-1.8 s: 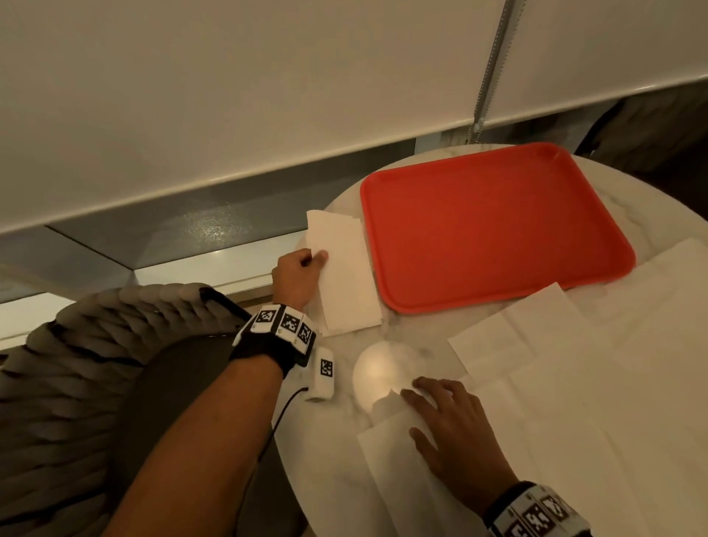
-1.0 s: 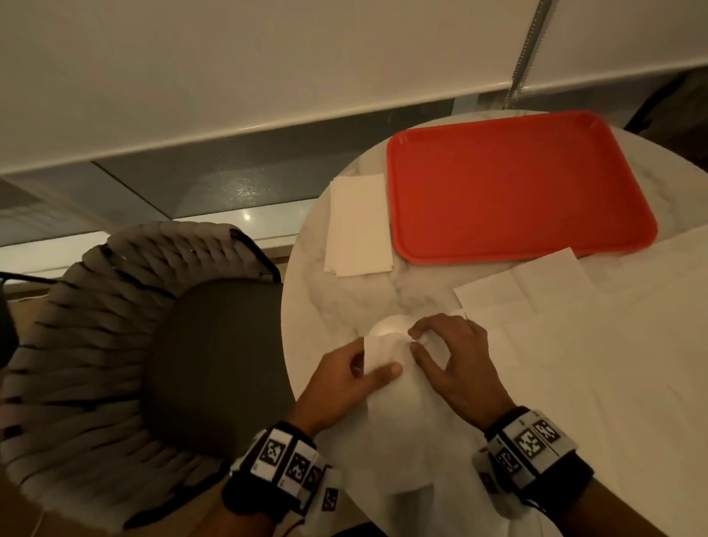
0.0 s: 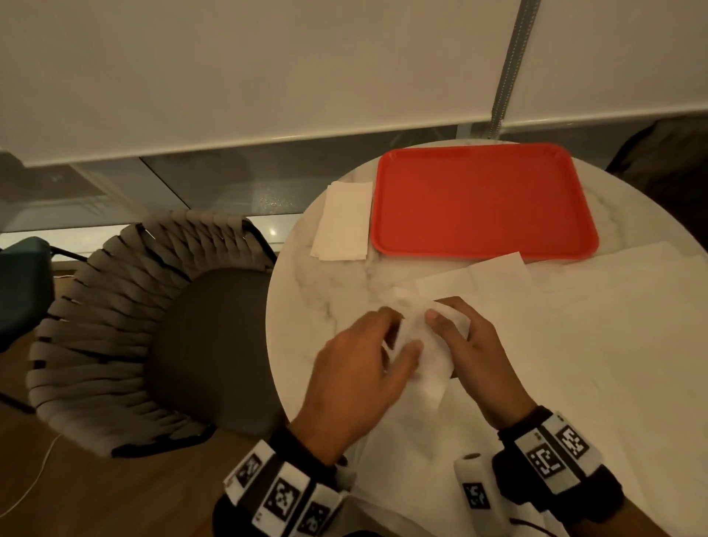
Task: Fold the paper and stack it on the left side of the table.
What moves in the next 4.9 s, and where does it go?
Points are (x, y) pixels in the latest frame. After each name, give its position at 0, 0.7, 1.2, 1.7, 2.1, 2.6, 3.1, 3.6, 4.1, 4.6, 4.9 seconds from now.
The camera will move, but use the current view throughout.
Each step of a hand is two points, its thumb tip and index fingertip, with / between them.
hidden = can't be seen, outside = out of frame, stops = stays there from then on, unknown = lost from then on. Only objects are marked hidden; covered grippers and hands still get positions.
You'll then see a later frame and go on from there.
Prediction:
white paper napkin: (426, 352) (340, 245) (350, 223) (345, 218) (345, 218) (345, 218) (345, 218) (345, 218) hidden hidden hidden
white paper napkin: hidden (390, 380) (390, 380) (374, 361) (379, 300) (412, 332) (395, 325) (373, 253) (351, 224) (343, 219) (343, 219)
white paper napkin: hidden hidden hidden hidden hidden hidden hidden hidden (383, 380) (398, 404) (407, 401)
left hand: (427, 342)/(408, 335) (329, 224)/(332, 230) (338, 200)/(326, 201) (370, 296)/(369, 278) (379, 315)/(387, 304) (371, 312)/(369, 292) (379, 296)/(370, 281) (355, 225)/(356, 228) (338, 200)/(331, 202) (347, 285)/(346, 280) (407, 394)/(396, 370)
right hand: (432, 309)/(421, 314) (391, 295)/(388, 294) (363, 354)/(365, 329) (371, 300)/(370, 300) (404, 303)/(440, 253) (453, 324)/(454, 301) (407, 306)/(412, 284) (390, 257)/(391, 255) (377, 410)/(379, 378) (381, 388)/(382, 385) (396, 365)/(393, 362)

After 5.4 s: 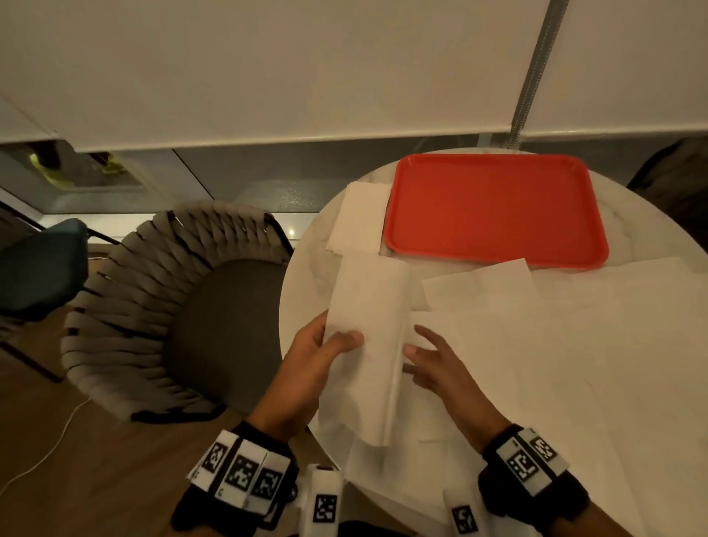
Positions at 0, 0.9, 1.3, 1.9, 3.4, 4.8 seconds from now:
white paper napkin: (366, 343) (430, 323) (384, 271) (365, 219) stops
white paper napkin: hidden hidden hidden (426, 367) (495, 405) (382, 283)
left hand: (362, 335)/(368, 316) (432, 328)/(423, 306) (364, 244)/(358, 266) (352, 199)/(338, 195) (490, 374)/(477, 371) (364, 250)/(366, 257)
right hand: (403, 348)/(412, 321) (440, 315)/(433, 300) (420, 296)/(419, 294) (458, 339)/(459, 333) (520, 409)/(524, 408) (385, 266)/(391, 257)

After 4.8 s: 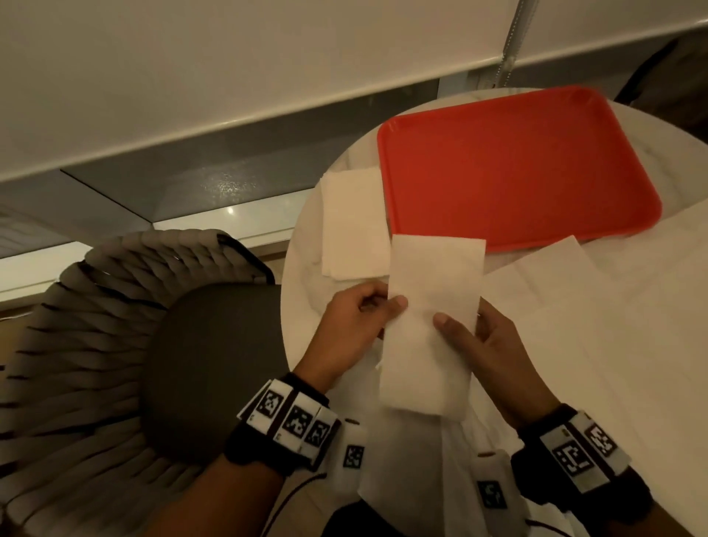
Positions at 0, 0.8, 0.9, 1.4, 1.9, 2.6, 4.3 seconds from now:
white paper napkin: (429, 324) (356, 226) (356, 226) (356, 226) (356, 226) (356, 226) hidden
white paper napkin: hidden (522, 425) (522, 425) (529, 470) (610, 495) (637, 506) (352, 226)
left hand: (401, 294)/(402, 298) (343, 231)/(332, 222) (363, 269)/(357, 254) (562, 446)/(540, 425) (599, 509)/(585, 470) outside/(682, 490) (398, 312)/(393, 311)
right hand: (443, 315)/(438, 292) (494, 429)/(500, 399) (501, 426)/(501, 405) (533, 467)/(527, 457) outside/(632, 440) (672, 508)/(630, 440) (468, 432)/(464, 420)

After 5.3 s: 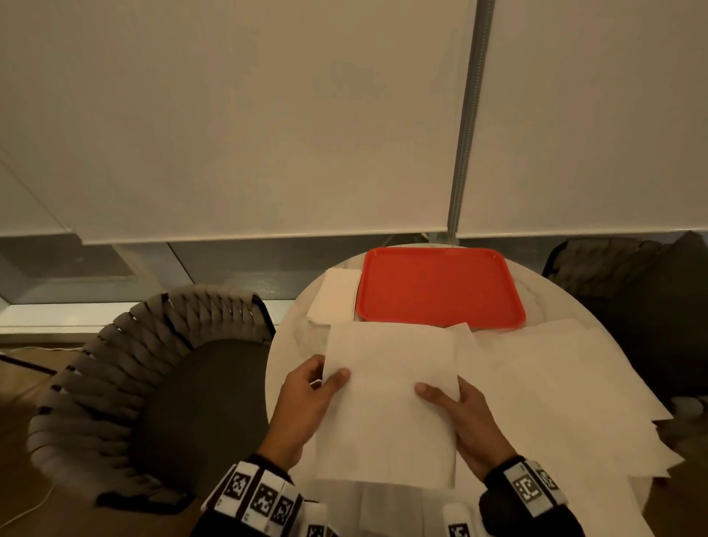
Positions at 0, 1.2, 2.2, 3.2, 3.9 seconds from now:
white paper napkin: (388, 403) (353, 323) (335, 293) stops
white paper napkin: hidden hidden (370, 362) (428, 357) (422, 348)
left hand: (345, 366)/(347, 356) (332, 307)/(333, 312) (337, 304)/(337, 306) (404, 326)/(409, 309) (438, 337)/(429, 323)
right hand: (417, 391)/(418, 376) (384, 341)/(383, 335) (371, 384)/(375, 382) (457, 342)/(446, 331) (442, 323)/(419, 324)

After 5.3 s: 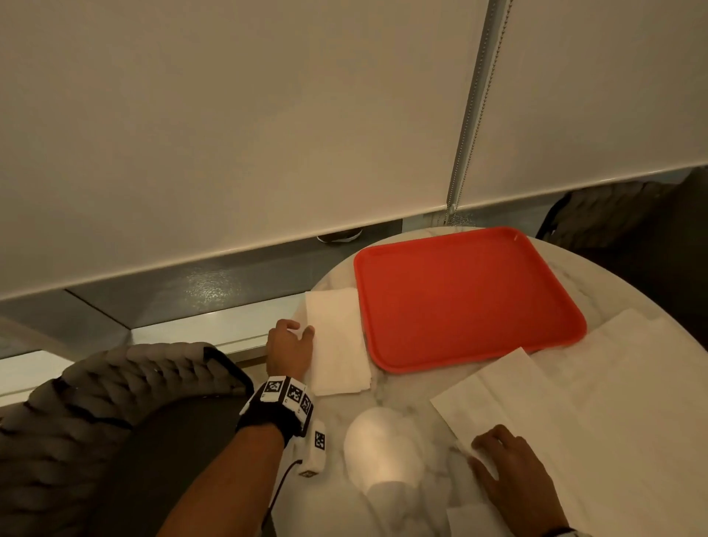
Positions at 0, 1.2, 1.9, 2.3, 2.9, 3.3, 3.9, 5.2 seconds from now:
white paper napkin: (337, 341) (326, 324) (326, 324) (326, 324) (326, 324) hidden hidden hidden
white paper napkin: (514, 421) (556, 533) outside (551, 530) (351, 371) (336, 344) (333, 335) (333, 335)
left hand: (310, 328)/(299, 328) outside/(618, 536) outside (525, 520)/(519, 513) (324, 357)/(328, 369) (312, 329)/(300, 333) outside/(506, 521) outside/(526, 535)
right hand: (468, 474)/(471, 461) outside/(618, 475) outside/(581, 513) outside/(567, 507) outside/(460, 535) outside/(465, 530) (529, 536)/(534, 510) outside/(568, 507)

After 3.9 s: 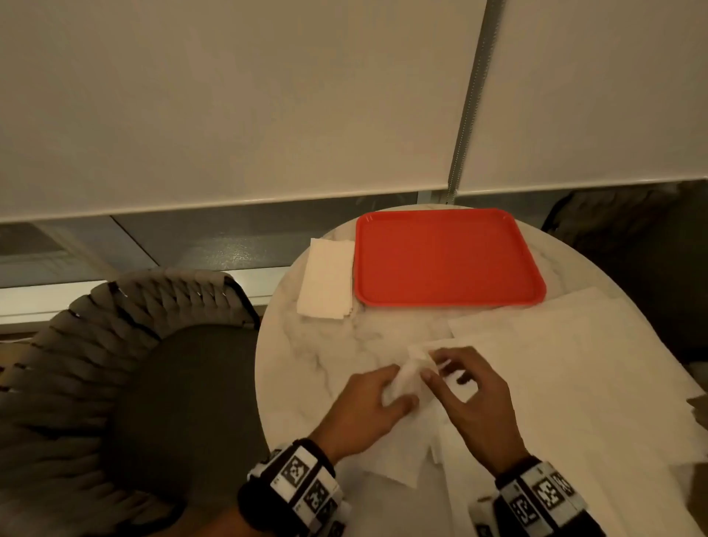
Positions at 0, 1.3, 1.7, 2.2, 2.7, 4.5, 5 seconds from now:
white paper napkin: (406, 421) (455, 418) (347, 312) (329, 280) (326, 271) (326, 271) hidden
white paper napkin: hidden hidden (490, 411) (484, 401) (467, 410) (370, 321) (346, 296)
left hand: (420, 396)/(417, 382) (435, 394)/(429, 392) (325, 284)/(328, 291) (314, 261)/(308, 265) (419, 324)/(411, 333) (348, 303)/(348, 309) unknown
right hand: (422, 375)/(428, 358) (473, 403)/(465, 380) (506, 418)/(516, 402) (515, 416)/(511, 399) (512, 390)/(509, 389) (437, 400)/(442, 388) unknown

